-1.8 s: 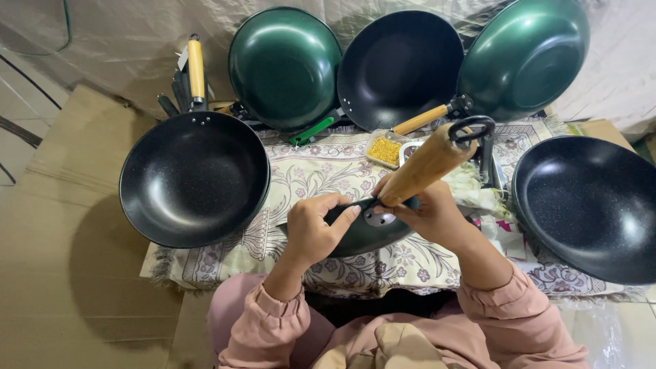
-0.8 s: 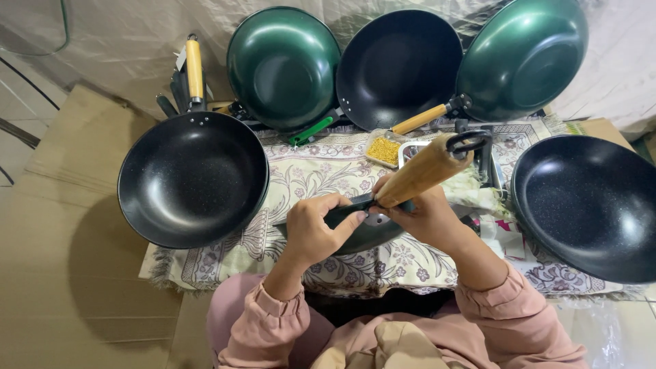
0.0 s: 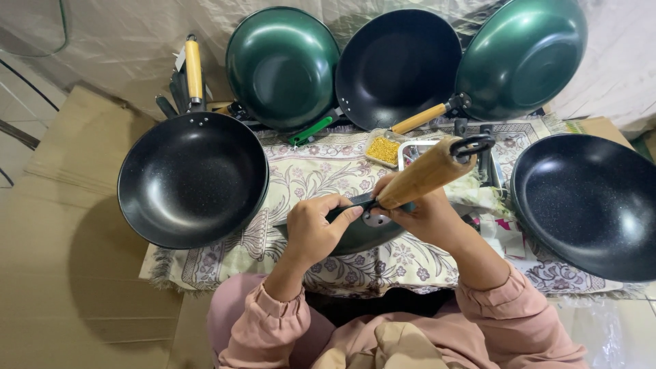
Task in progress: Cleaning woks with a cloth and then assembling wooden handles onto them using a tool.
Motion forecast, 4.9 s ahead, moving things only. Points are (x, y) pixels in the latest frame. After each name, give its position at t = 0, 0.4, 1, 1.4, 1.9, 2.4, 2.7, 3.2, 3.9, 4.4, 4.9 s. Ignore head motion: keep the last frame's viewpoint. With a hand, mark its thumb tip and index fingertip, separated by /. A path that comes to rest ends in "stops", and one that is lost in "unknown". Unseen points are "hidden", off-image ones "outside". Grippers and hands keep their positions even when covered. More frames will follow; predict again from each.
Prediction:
wooden wok handle with black loop: (427, 172) (429, 171) (418, 182) (401, 166) (400, 169) (404, 170) (406, 170) (409, 171) (409, 170) (405, 175) (405, 175)
right hand: (371, 210)/(376, 206) (372, 208)/(375, 200) (361, 208)/(368, 202) (374, 205)/(371, 194) (378, 205)/(374, 194) (379, 206)/(375, 196) (379, 206)/(375, 196) (384, 205)/(378, 196) (372, 209)/(369, 199) (372, 214)/(368, 204) (372, 215)/(370, 202)

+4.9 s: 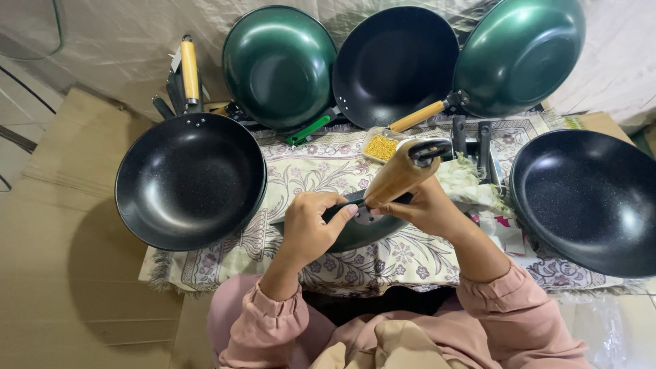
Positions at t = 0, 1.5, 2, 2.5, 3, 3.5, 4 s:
green wok with black interior: (355, 223) (366, 216) stops
wooden wok handle with black loop: (403, 173) (369, 168) (373, 171) (373, 170) (375, 170) stops
right hand: (371, 214)/(368, 200) (456, 210)/(455, 206) (455, 238)/(456, 229) (459, 228)/(454, 225) (455, 231)/(447, 227) (455, 233)/(453, 229) (459, 229)/(457, 225)

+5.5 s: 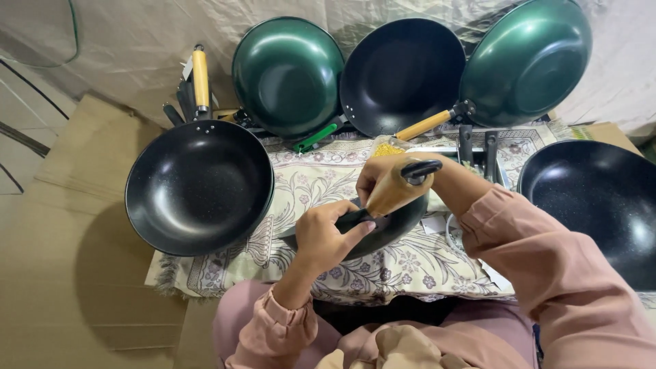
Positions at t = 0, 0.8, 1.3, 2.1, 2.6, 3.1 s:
wooden wok handle with black loop: (398, 189) (405, 191) (410, 193) (412, 195) (415, 196) (408, 192)
right hand: (363, 209)/(363, 208) (371, 214)/(370, 224) (367, 220)/(370, 225) (372, 218)/(369, 226) (373, 219)/(361, 224) (395, 217)/(348, 199)

